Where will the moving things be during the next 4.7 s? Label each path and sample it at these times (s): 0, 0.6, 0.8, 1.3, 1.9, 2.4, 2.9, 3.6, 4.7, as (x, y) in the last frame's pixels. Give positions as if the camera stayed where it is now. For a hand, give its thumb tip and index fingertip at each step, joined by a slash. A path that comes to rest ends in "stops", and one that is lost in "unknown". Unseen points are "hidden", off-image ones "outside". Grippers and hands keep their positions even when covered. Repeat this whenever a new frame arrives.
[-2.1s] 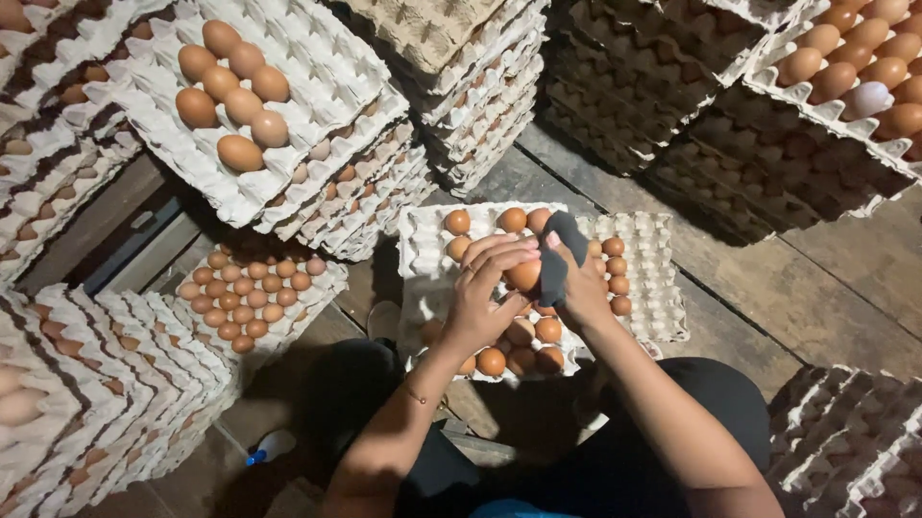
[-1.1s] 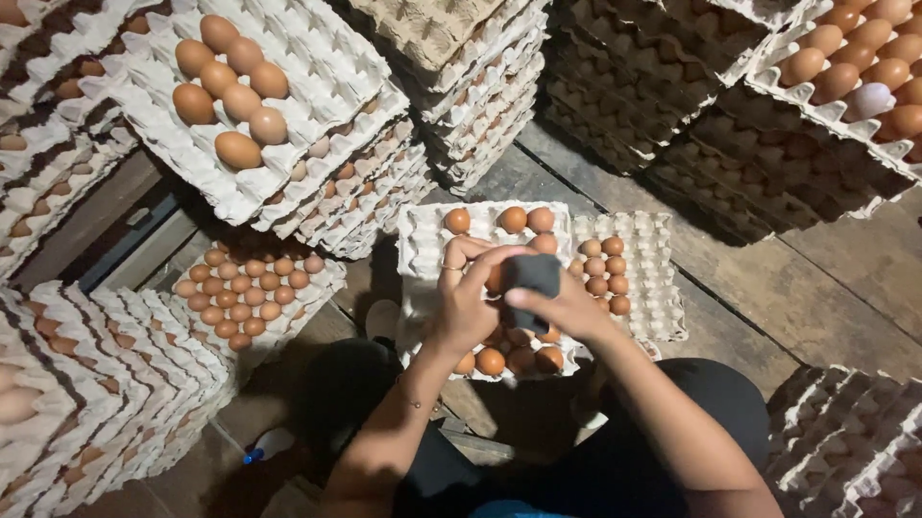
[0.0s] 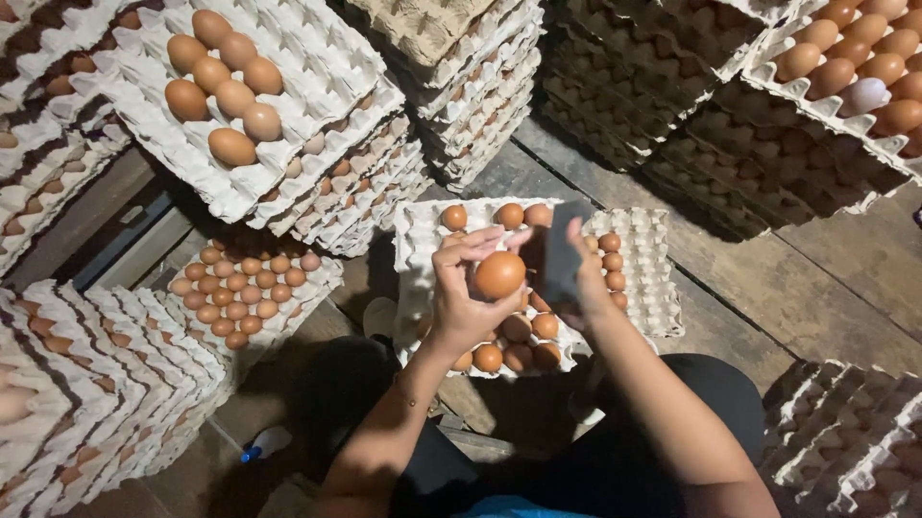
dark grey scrubbing pad: (563, 256) (539, 282) (548, 283) (545, 279) (558, 267) (579, 266) (556, 263) (562, 258) (574, 332)
brown egg: (500, 275) (509, 273) (521, 275) (510, 275) (524, 282) (509, 265) (521, 277) (510, 275) (584, 317)
left hand: (527, 279)/(481, 257) (519, 275)/(512, 260) (521, 273)/(519, 262) (521, 275)/(518, 269) (530, 282)/(500, 282) (515, 287)/(495, 234) (533, 279)/(537, 254) (516, 283)/(516, 245) (576, 318)/(540, 323)
right hand: (581, 226)/(532, 240) (508, 295)/(504, 253) (517, 287)/(510, 251) (502, 272)/(503, 259) (532, 241)/(530, 255) (609, 242)/(512, 208) (521, 233)/(546, 253) (545, 206)/(548, 252) (537, 342)/(542, 290)

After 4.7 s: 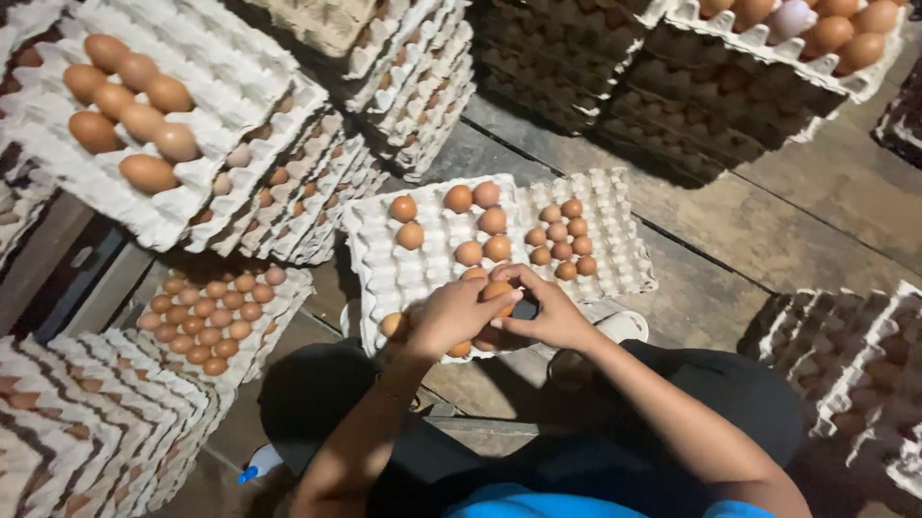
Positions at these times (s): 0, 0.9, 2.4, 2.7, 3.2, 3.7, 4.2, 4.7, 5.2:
dark grey scrubbing pad: (526, 307) hidden hidden (604, 215) (503, 191) (512, 232) (480, 253) (490, 241) (480, 233)
brown egg: (497, 295) (550, 279) (540, 282) stops
brown egg: (403, 209) (403, 209) (403, 209) (403, 209) (403, 209) (409, 202) (450, 252) stops
left hand: (518, 293)/(490, 303) (487, 271)/(476, 250) (455, 327)/(447, 303) (446, 307)/(437, 281) (425, 222)/(389, 210) (419, 203)/(400, 193) (439, 225)/(465, 224) (452, 219)/(476, 228) (446, 212)/(462, 213)
right hand: (491, 323)/(489, 270) (544, 290)/(553, 271) (587, 252)/(604, 252) (599, 213)/(611, 211) (475, 184)/(501, 160) (520, 205)/(505, 198) (461, 260)/(462, 217) (479, 221)/(478, 228) (466, 213)/(465, 225)

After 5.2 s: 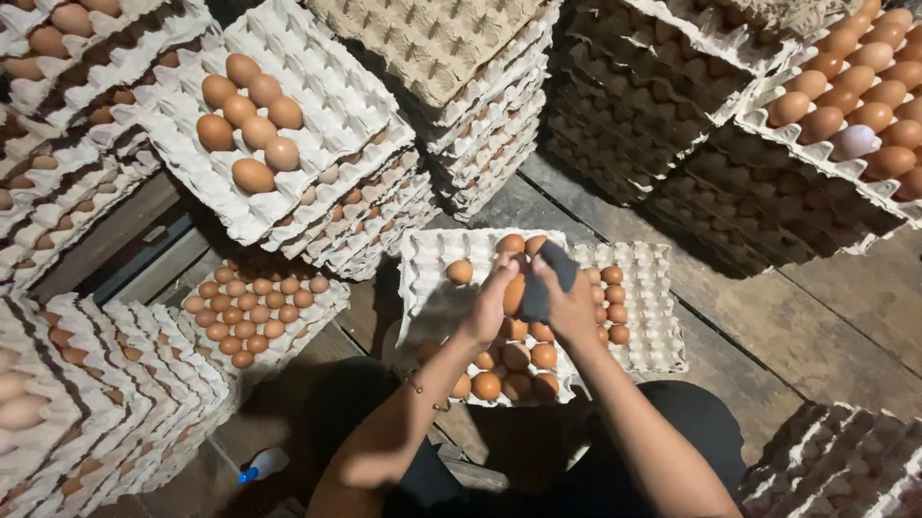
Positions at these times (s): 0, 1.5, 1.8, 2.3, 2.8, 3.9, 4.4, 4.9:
dark grey scrubbing pad: (546, 279) (521, 292) (550, 273) (556, 276) (522, 310) (541, 285) (573, 271) (567, 266)
brown egg: (514, 292) (512, 267) (514, 290) (521, 290) (519, 279) (510, 281) (542, 299) (529, 283)
left hand: (518, 254)/(532, 258) (496, 255)/(524, 262) (515, 268)/(525, 276) (518, 279)/(532, 260) (506, 270)/(514, 265) (521, 297)/(519, 257) (558, 322)/(535, 284) (531, 298)/(530, 265)
right hand: (537, 259)/(532, 269) (496, 311)/(510, 224) (536, 257)/(534, 277) (527, 236)/(519, 266) (491, 309)/(516, 246) (506, 300)/(511, 238) (530, 215)/(547, 257) (549, 240)/(556, 255)

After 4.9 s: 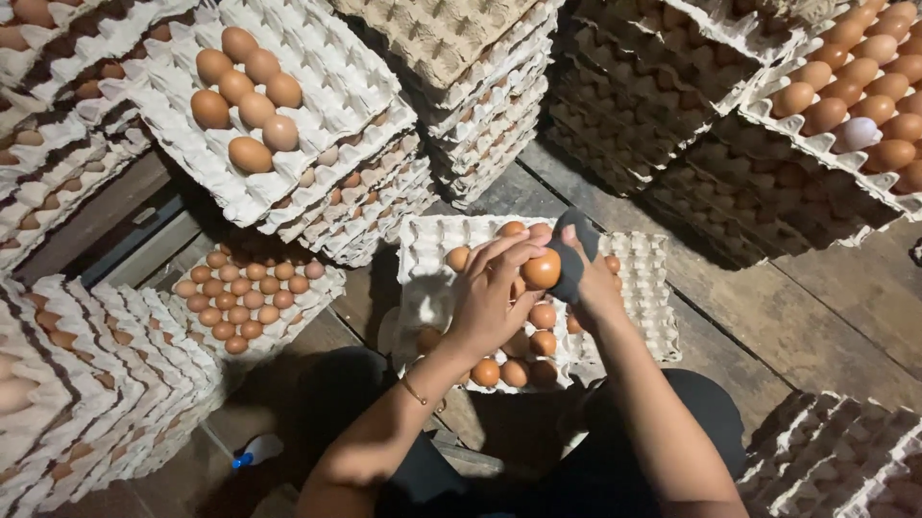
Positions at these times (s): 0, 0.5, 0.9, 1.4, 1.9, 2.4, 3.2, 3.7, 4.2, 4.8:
dark grey scrubbing pad: (572, 253) (573, 255) (570, 255) (552, 265) (566, 263) (573, 258) (554, 270) (561, 268) (553, 271) (566, 264)
brown egg: (540, 268) (535, 260) (534, 264) (521, 252) (533, 264) (537, 266) (528, 266) (531, 267) (527, 269) (536, 265)
left hand: (538, 284)/(539, 250) (537, 282)/(538, 246) (540, 276)/(547, 251) (525, 276)/(525, 240) (527, 278)/(517, 266) (536, 284)/(532, 259) (510, 282)/(531, 245) (521, 292)/(540, 250) (518, 292)/(533, 250) (527, 301)/(539, 238)
right hand: (555, 227)/(560, 242) (563, 227)/(555, 239) (564, 229)/(554, 260) (527, 228)/(523, 237) (546, 234)/(558, 238) (551, 210)/(553, 238) (532, 263)/(535, 257) (537, 251)/(542, 253) (530, 266)/(535, 256) (553, 240)/(553, 257)

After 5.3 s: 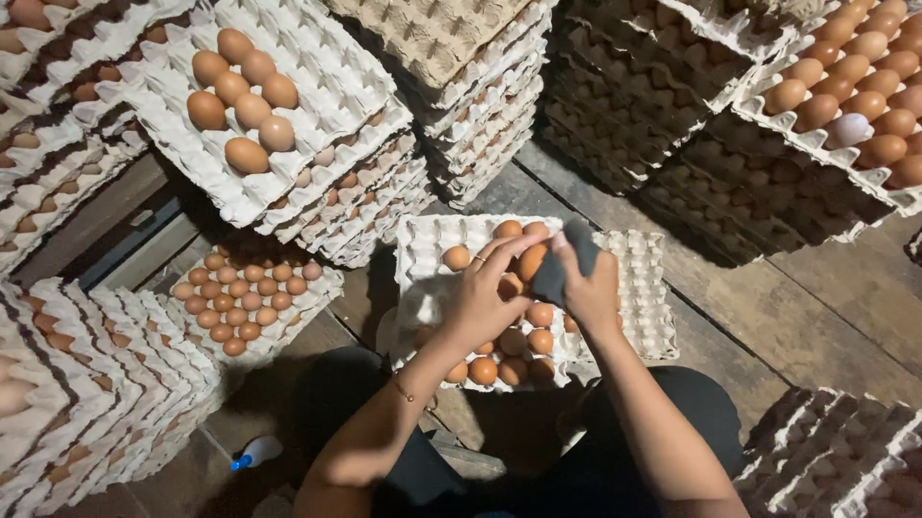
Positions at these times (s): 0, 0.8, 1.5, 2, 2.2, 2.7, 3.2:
dark grey scrubbing pad: (566, 259) (541, 276) (573, 260) stops
right hand: (554, 240)/(553, 263) (513, 275)/(524, 237) (570, 237)/(563, 256) (571, 237)/(565, 258) (575, 226)/(564, 252) (565, 219)/(567, 237) (570, 234)/(562, 255)

